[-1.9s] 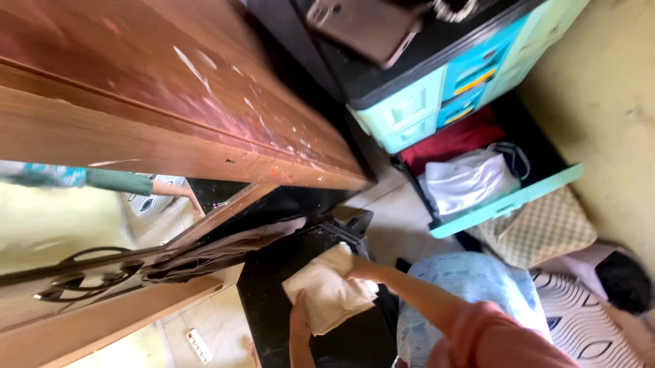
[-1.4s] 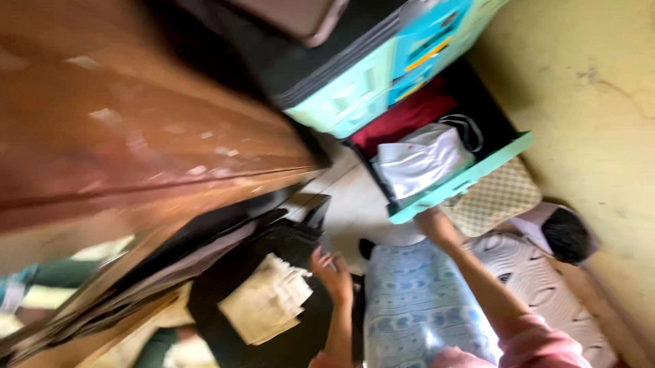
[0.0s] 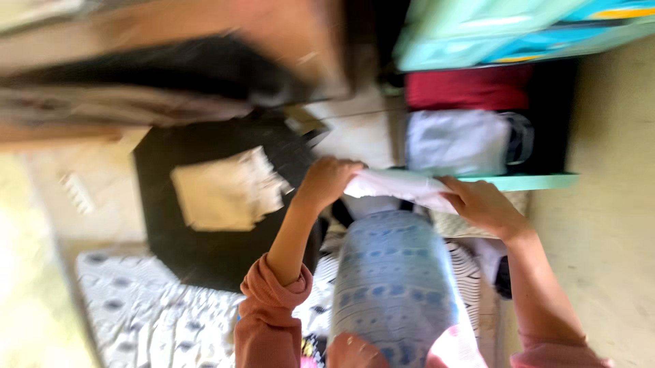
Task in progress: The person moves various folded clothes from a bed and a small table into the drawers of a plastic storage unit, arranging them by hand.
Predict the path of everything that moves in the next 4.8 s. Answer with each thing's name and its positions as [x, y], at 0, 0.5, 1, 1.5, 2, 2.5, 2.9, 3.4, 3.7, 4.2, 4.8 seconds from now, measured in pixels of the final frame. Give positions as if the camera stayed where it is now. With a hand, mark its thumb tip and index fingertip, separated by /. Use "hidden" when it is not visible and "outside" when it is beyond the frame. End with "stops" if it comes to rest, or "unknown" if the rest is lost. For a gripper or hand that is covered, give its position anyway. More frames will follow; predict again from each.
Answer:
white garment with red logo: [399, 187] [244, 186] [232, 186] [211, 188] [211, 188] [211, 188] [211, 188] [211, 188] [211, 188] [211, 188] hidden
white garment with straps: [458, 141] [458, 141] [458, 141] [458, 141] [486, 90] [489, 82] [516, 92] [413, 179] [361, 201] [199, 220] [215, 182]
left hand: [356, 172]/[363, 165] [219, 228]/[202, 209] [284, 198]/[262, 187] [453, 156]/[445, 144] [476, 161]/[455, 162] [473, 157]/[460, 156] [419, 159]/[434, 148] [377, 197]/[409, 180] [360, 207]/[380, 196] [254, 244]/[260, 224] [264, 191]/[237, 187]
right hand: [440, 191]/[435, 173] [275, 213]/[246, 200] [370, 208]/[367, 192] [512, 152]/[524, 134] [461, 115]/[476, 87] [500, 134]/[500, 120] [547, 167]/[548, 153] [474, 174]/[468, 161] [427, 190]/[427, 164] [246, 186]/[254, 159] [273, 199]/[256, 182]

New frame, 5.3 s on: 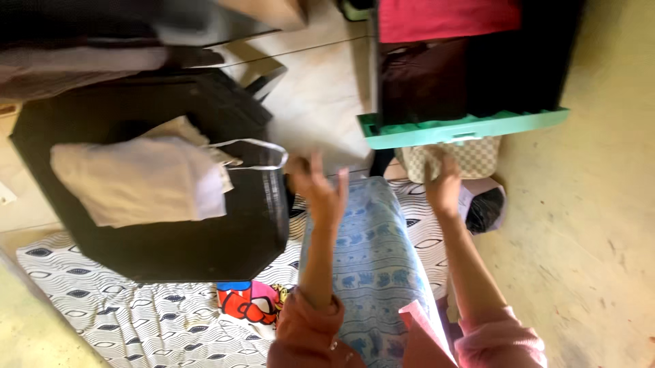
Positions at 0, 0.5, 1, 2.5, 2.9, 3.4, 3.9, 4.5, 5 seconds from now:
dark brown folded garment: [423, 80] [403, 64] [409, 66] [172, 190] [151, 194] [166, 151] stops
pale pink folded shirt: hidden hidden hidden [416, 102] [416, 102] [416, 102] [412, 72] [456, 105] [403, 167]
left hand: [339, 170]/[312, 154] [367, 101]/[357, 87] [372, 98]/[368, 91] [174, 208]/[139, 207] [240, 193]/[208, 185] [397, 148]/[392, 140] [387, 138]/[385, 135] [407, 115]/[405, 106] [370, 168]/[367, 161]
right hand: [427, 159]/[430, 146] [435, 95]/[455, 90] [456, 66]/[446, 71] [226, 211]/[204, 197] [329, 189]/[327, 173] [447, 102]/[462, 88] [433, 89]/[432, 93] [487, 158]/[518, 121] [459, 173]/[458, 162]

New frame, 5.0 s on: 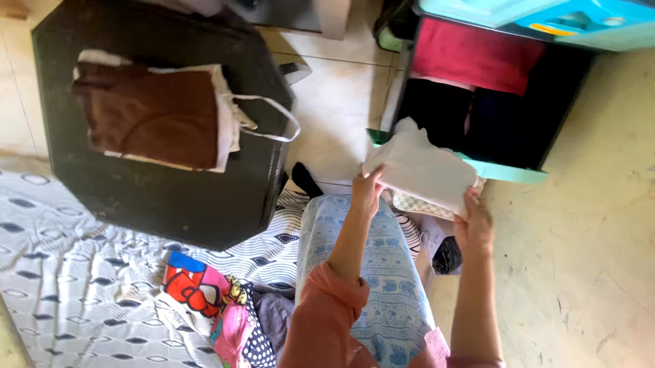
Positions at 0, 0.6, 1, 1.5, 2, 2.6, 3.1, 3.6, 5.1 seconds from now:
pale pink folded shirt: [422, 169] [7, 172] [115, 124] [141, 117] [187, 113] stops
black folded garment: [435, 110] [435, 110] [435, 110] [435, 110] [435, 110] [431, 91] [434, 91] [437, 121] [126, 109]
left hand: [381, 167]/[378, 161] [32, 154]/[32, 135] [113, 163]/[77, 164] [179, 116]/[150, 94] [389, 146]/[381, 119] [407, 105]/[379, 100] [411, 95]/[397, 101] [416, 137]/[404, 134] [132, 117]/[91, 105]
right hand: [466, 196]/[467, 185] [229, 156]/[229, 84] [213, 155]/[221, 125] [207, 147]/[203, 112] [437, 160]/[447, 150] [439, 112]/[466, 103] [457, 101]/[477, 109] [477, 138]/[468, 136] [165, 125]/[156, 96]

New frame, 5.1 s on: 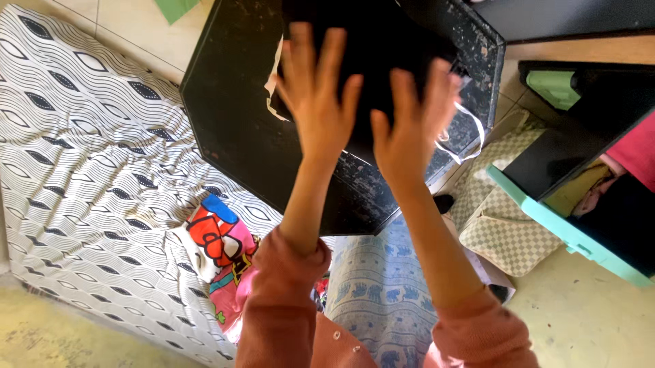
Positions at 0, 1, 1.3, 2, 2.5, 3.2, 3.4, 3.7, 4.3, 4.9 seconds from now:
black folded garment: [363, 72] [473, 76] stops
tan collared shirt: [575, 189] [575, 189] [575, 189] [550, 165] [633, 219] [512, 250] [437, 199] [342, 71] [400, 52] [400, 52]
left hand: [348, 77]/[321, 41] [577, 257]/[596, 228] [571, 243]/[567, 221] [509, 165]/[486, 158] [559, 176]/[549, 183] [462, 217]/[459, 206] [372, 167]/[360, 172] [270, 37]/[261, 24] [345, 121]/[317, 88] [595, 232]/[585, 224]
right hand: [383, 108]/[411, 78] [593, 257]/[610, 250] [588, 235]/[592, 229] [553, 188]/[560, 182] [615, 255]/[605, 250] [535, 270]/[516, 249] [473, 221]/[457, 205] [396, 96]/[408, 75] [450, 157]/[448, 140] [622, 241]/[638, 243]

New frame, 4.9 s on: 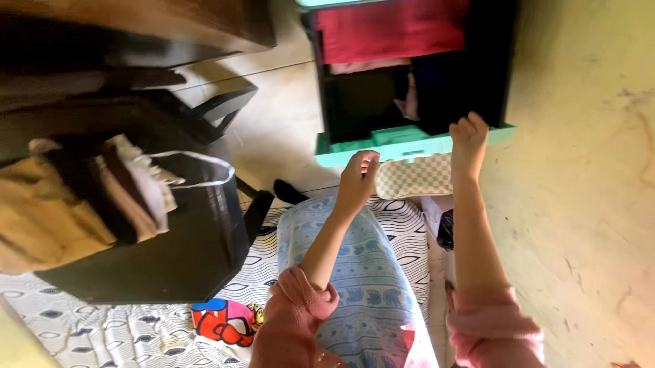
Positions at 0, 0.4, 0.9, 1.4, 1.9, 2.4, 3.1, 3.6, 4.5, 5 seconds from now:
navy folded garment: [438, 90] [442, 76] [386, 120] [360, 134] [316, 134] [342, 187] outside [176, 320] [142, 279] [142, 279]
black and pink patterned garment: [407, 99] [407, 99] [407, 99] [423, 77] [393, 77] [410, 177] [156, 342] [179, 278] [182, 259] [182, 259]
red folded garment: [391, 31] [391, 31] [391, 31] [391, 31] [391, 31] [391, 31] [391, 31] [391, 31] [391, 31] [411, 31]
left hand: [376, 159]/[375, 156] [382, 138]/[380, 138] [378, 132]/[372, 128] [348, 135]/[340, 128] [302, 144]/[312, 138] [329, 201]/[339, 184] [207, 327]/[209, 313] [182, 323]/[188, 308] [365, 163]/[329, 147] [393, 154]/[368, 130]
right hand: [451, 127]/[471, 115] [438, 96]/[481, 84] [409, 146]/[421, 132] [426, 103]/[442, 92] [414, 92]/[427, 90] [431, 204]/[418, 184] [226, 327]/[208, 303] [223, 268]/[223, 254] [419, 138]/[414, 130] [422, 39]/[407, 44]

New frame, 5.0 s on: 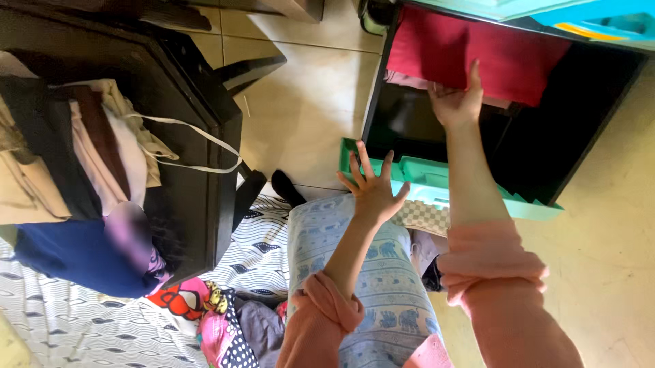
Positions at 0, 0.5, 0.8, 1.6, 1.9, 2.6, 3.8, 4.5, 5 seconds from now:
red folded garment: [473, 56] [480, 48] [469, 99] [300, 284] [128, 317] [18, 312] [101, 268] stops
dusty pink and brown folded clothes: [414, 82] [414, 82] [414, 82] [414, 82] [414, 82] [414, 82] [414, 82] [464, 66] [444, 153]
left hand: [410, 186]/[390, 152] [410, 183]/[391, 152] [396, 180]/[385, 155] [269, 273]/[298, 253] [177, 315]/[200, 284] [141, 260]/[107, 254] [417, 179]/[397, 148] [421, 178]/[402, 151] [409, 142]/[404, 134]
right hand: [475, 66]/[455, 64] [501, 29]/[485, 21] [491, 126]/[486, 108] [343, 276]/[348, 240] [170, 312]/[159, 267] [124, 266]/[101, 255] [465, 118]/[446, 125] [490, 80]/[483, 78] [465, 176]/[463, 170]

